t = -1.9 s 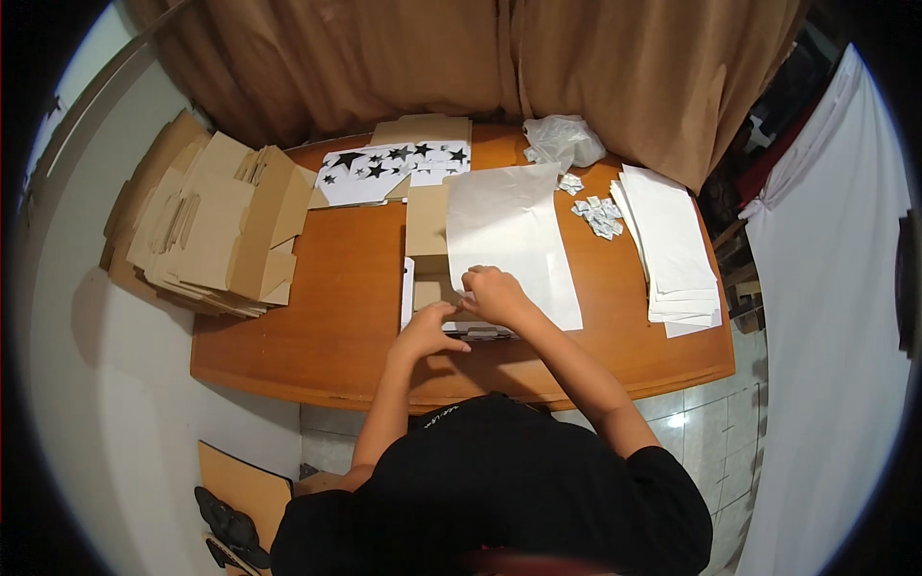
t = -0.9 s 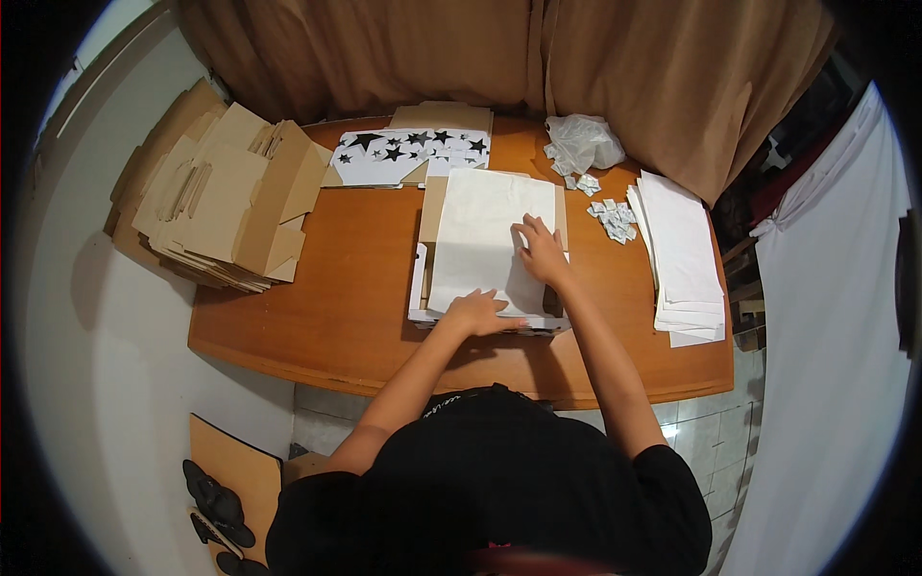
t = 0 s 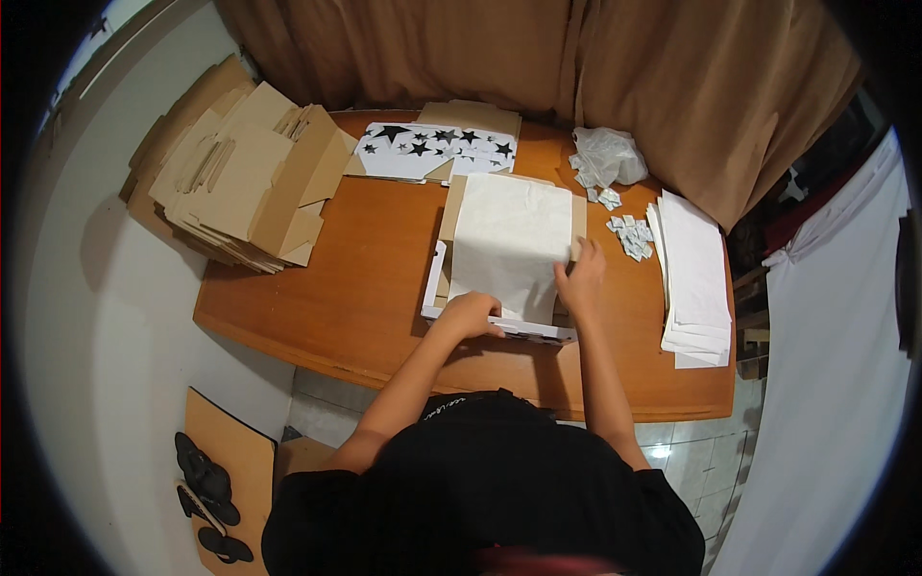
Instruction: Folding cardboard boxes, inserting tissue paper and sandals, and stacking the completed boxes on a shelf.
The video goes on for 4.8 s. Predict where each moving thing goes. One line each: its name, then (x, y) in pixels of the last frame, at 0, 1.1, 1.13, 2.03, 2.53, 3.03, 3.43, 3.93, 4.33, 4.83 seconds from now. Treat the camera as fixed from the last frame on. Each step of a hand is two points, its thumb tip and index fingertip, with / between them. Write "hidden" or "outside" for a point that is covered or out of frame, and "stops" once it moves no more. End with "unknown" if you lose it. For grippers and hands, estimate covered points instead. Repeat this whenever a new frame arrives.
star-patterned shoe box: (507, 276) (408, 264) stops
white tissue paper sheet: (510, 245) (435, 212) stops
black flip-flop sandal: hidden (190, 475) (190, 475) (194, 475) (204, 465) (194, 458) (191, 471) (188, 449) (225, 454) (298, 376)
black flip-flop sandal: hidden (210, 484) (210, 484) (210, 484) (217, 481) (219, 475) (218, 468) (181, 486) (196, 480) (244, 363)
left hand: (500, 336)/(493, 317) (314, 450)/(303, 441) (310, 461)/(298, 453) (254, 510)/(253, 507) (241, 486)/(248, 487) (231, 476)/(240, 476) (226, 474)/(234, 468) (216, 497)/(211, 498) (214, 493)/(221, 496) (230, 396)/(241, 397)
right hand: (555, 267)/(574, 239) (321, 387)/(315, 365) (311, 406)/(303, 386) (238, 468)/(235, 454) (233, 445)/(239, 449) (222, 435)/(227, 437) (227, 454)/(235, 460) (230, 446)/(226, 435) (256, 439)/(257, 430) (377, 337)/(383, 328)

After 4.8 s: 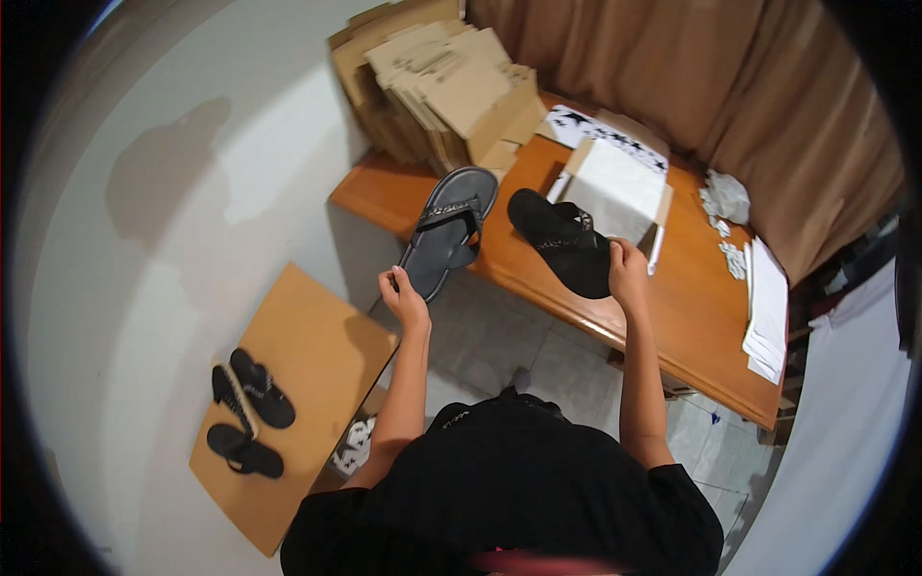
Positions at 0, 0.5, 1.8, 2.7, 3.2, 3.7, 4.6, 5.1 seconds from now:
black flip-flop sandal: (562, 243) (628, 215) (599, 240) (570, 221) hidden hidden hidden hidden
black flip-flop sandal: (448, 233) (569, 161) (599, 193) (630, 217) (606, 229) (601, 231) (596, 238) (649, 250)
left hand: (394, 268)/(401, 275) (497, 185)/(504, 187) (536, 182)/(541, 188) (556, 178)/(563, 174) (554, 205)/(565, 182) stops
right hand: (614, 242)/(609, 242) (661, 210)/(657, 212) (627, 250)/(622, 246) (690, 230)/(687, 228) (658, 251)/(658, 250) (637, 256)/(652, 258) (638, 268)/(646, 272) (634, 234)/(638, 230)

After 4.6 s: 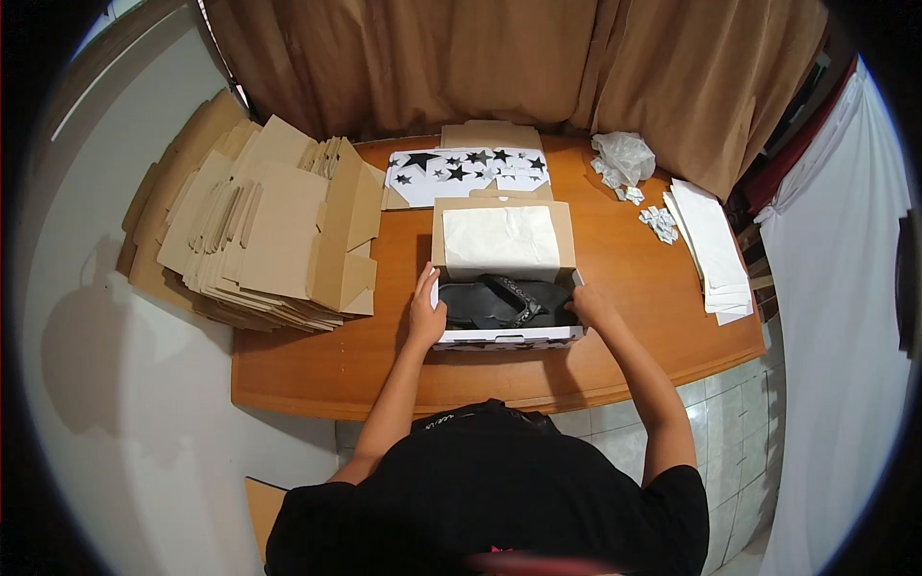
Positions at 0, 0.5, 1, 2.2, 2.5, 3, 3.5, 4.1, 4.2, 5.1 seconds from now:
star-patterned shoe box: (506, 284) (506, 284) (507, 283) (566, 267) (568, 260) (570, 257) (574, 258) (562, 271) stops
black flip-flop sandal: (506, 302) (564, 287) stops
small silica gel packet: hidden hidden hidden hidden hidden (638, 225) (653, 221) (598, 257) (610, 258) (543, 289)
small silica gel packet: hidden hidden hidden hidden hidden hidden (653, 217) (604, 247) (613, 247) (645, 223)
left hand: (438, 303)/(439, 270) (440, 302)/(441, 270) (442, 301)/(443, 270) (526, 274)/(518, 243) (524, 276)/(511, 244) (527, 276)/(513, 244) (518, 272)/(516, 242) (505, 287)/(506, 251) stops
right hand: (565, 308)/(576, 305) (546, 285)/(548, 275) (546, 251)/(568, 234) (637, 257)/(630, 265) (630, 229)/(637, 226) (636, 225)/(638, 223) (653, 218)/(657, 215) (606, 246)/(602, 248) (614, 246)/(610, 249) (605, 238)/(617, 226)

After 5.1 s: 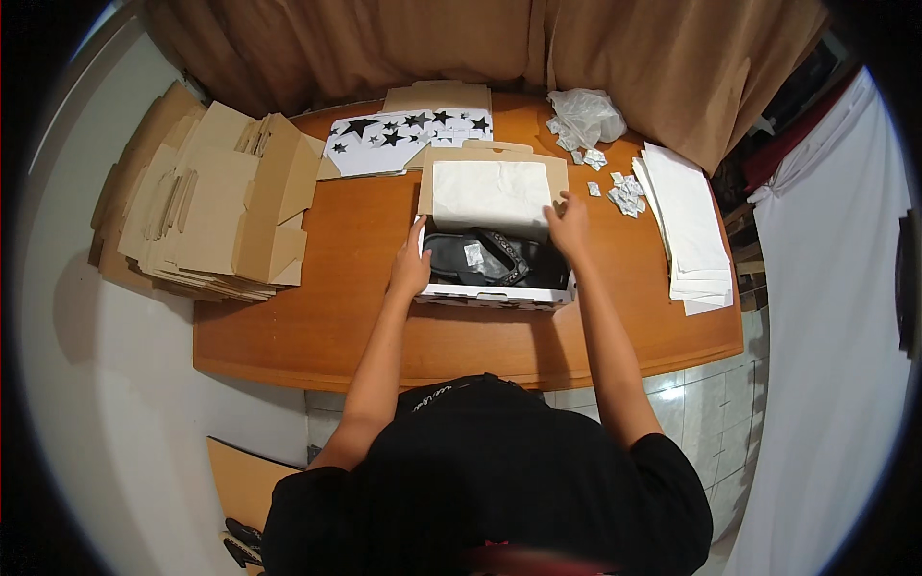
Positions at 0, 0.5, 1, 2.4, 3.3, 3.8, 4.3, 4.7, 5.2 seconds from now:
star-patterned shoe box: (496, 238) (492, 246) (490, 248) (493, 242) (489, 268) stops
white tissue paper sheet: (491, 194) (486, 205) (486, 272) (481, 280) (481, 280) hidden hidden hidden hidden
left hand: (428, 251)/(424, 217) (431, 244)/(403, 210) (417, 265)/(431, 263) (423, 253)/(406, 230) (426, 274)/(390, 237) (473, 323)/(459, 299) (470, 330)/(477, 308) (466, 323)/(480, 306) (471, 320)/(478, 307)
right hand: (549, 205)/(567, 192) (538, 228)/(541, 218) (562, 262)/(549, 260) (580, 221)/(579, 213) (592, 261)/(574, 241) (530, 300)/(552, 278) (529, 297)/(544, 276) (530, 300)/(543, 279) (505, 313)/(513, 299)

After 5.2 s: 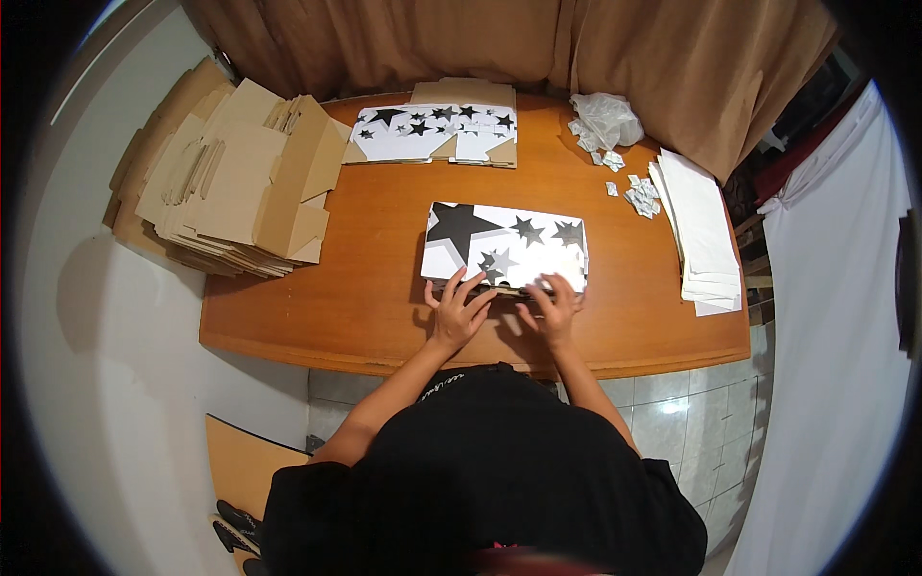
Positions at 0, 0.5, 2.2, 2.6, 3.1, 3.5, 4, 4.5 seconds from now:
star-patterned shoe box: (506, 251) (504, 251) (467, 267) (434, 275) (254, 328) (137, 415) (120, 532) hidden
left hand: (486, 307)/(494, 293) (483, 304)/(494, 291) (444, 293)/(436, 277) (430, 331)/(413, 308) (277, 442)/(241, 382) (222, 560)/(162, 497) outside unknown
right hand: (520, 301)/(529, 287) (509, 304)/(509, 289) (542, 261)/(540, 258) (478, 319)/(477, 275) (365, 439)/(343, 325) (282, 490)/(218, 399) (220, 539)/(119, 456) unknown

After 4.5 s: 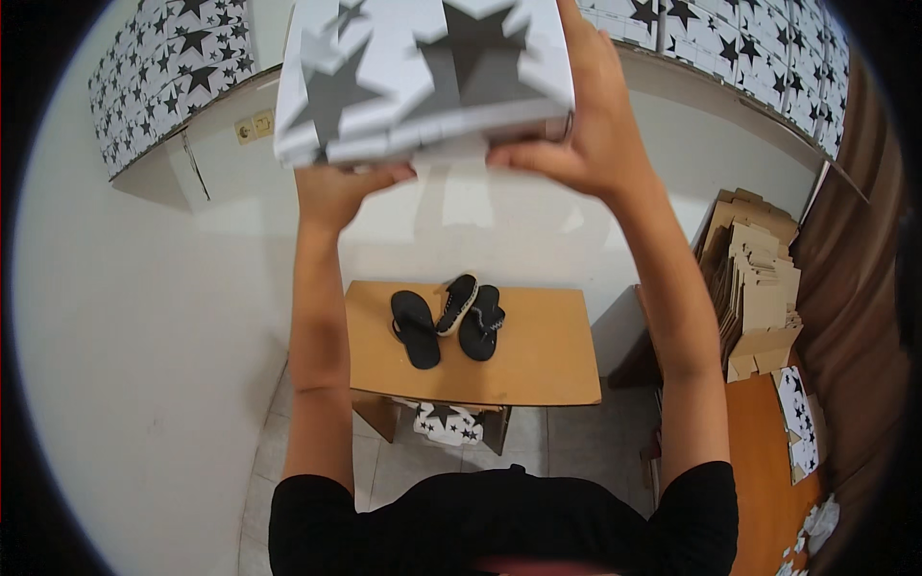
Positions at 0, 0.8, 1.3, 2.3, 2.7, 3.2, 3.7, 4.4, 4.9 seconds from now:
star-patterned shoe box: (426, 79) (475, 6) (484, 11) hidden hidden hidden hidden hidden hidden
left hand: (397, 171)/(353, 118) outside outside/(444, 9) (613, 44)/outside (794, 328)/(798, 270) (715, 504)/(733, 472) (721, 491)/(732, 474) (772, 436)/(786, 420) (780, 426)/(783, 423)
right hand: (482, 150)/outside outside outside (654, 115)/(662, 81) (782, 365)/(797, 352) (734, 496)/(741, 493) (743, 493)/(748, 492) (752, 481)/(768, 480) (756, 482)/(771, 485)

